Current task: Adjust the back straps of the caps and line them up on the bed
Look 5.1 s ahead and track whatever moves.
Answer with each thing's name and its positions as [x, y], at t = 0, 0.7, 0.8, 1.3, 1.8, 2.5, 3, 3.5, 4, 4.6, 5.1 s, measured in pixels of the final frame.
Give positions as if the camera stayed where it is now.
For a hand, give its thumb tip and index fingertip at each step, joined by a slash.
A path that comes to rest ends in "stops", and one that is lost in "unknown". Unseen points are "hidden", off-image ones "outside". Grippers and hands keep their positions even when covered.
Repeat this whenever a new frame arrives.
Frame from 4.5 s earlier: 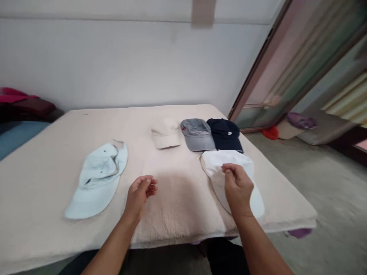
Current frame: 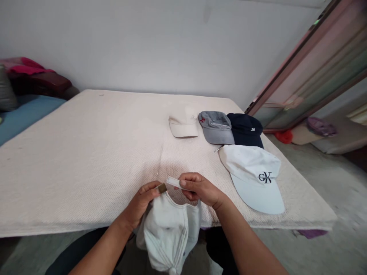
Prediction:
left hand: [163, 191]/[166, 191] [170, 196]/[171, 197] [169, 195]/[169, 197] [170, 198]/[171, 195] [170, 195]/[170, 197] [170, 195]/[170, 196] [170, 195]/[168, 197] [170, 196]/[168, 196] [170, 199]/[170, 197] [171, 196]/[172, 198] [168, 196]/[173, 194]
right hand: [181, 182]/[180, 189] [178, 190]/[182, 198] [178, 190]/[183, 198] [177, 194]/[180, 199] [176, 190]/[180, 195] [174, 191]/[178, 196] [173, 191]/[178, 195] [173, 192]/[176, 195] [173, 192]/[176, 196] [173, 190]/[176, 196] [175, 183]/[172, 193]

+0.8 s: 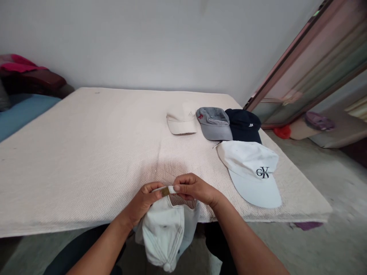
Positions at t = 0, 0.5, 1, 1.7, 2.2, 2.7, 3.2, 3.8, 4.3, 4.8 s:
right hand: [175, 187]/[180, 195] [174, 191]/[178, 195] [173, 187]/[177, 192] [171, 188]/[176, 193] [170, 188]/[176, 192] [170, 189]/[174, 192] [170, 189]/[174, 193] [170, 187]/[173, 193] [172, 180]/[169, 190] [171, 191]/[174, 196]

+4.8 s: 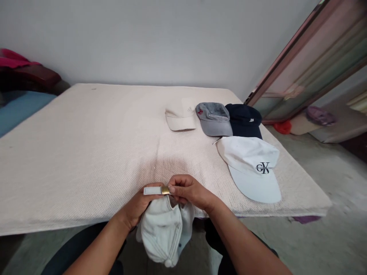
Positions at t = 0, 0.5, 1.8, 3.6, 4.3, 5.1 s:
pale blue polo cap: [164, 227] [165, 225] [176, 228] [218, 168] [212, 168] [212, 168]
left hand: [166, 195]/[166, 193] [170, 197]/[170, 194] [166, 188]/[164, 196] [184, 166]/[181, 164] [167, 173]/[165, 179] [90, 175]/[27, 136]
right hand: [170, 188]/[173, 192] [168, 191]/[168, 188] [170, 188]/[168, 184] [224, 159]/[220, 155] [183, 169]/[179, 170] [156, 159]/[181, 110]

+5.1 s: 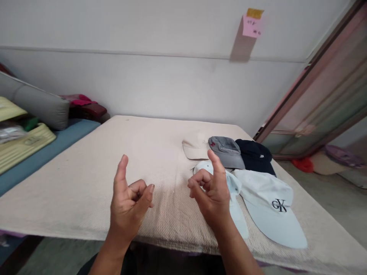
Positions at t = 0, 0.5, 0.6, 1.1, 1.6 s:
left hand: [153, 186]/[124, 159] [154, 186]/[124, 159] [153, 182]/[139, 164] [178, 194]/[173, 200] [191, 188]/[189, 193]
right hand: [192, 181]/[210, 152] [192, 179]/[211, 152] [190, 179]/[203, 155] [190, 189]/[186, 188] [232, 178]/[238, 172]

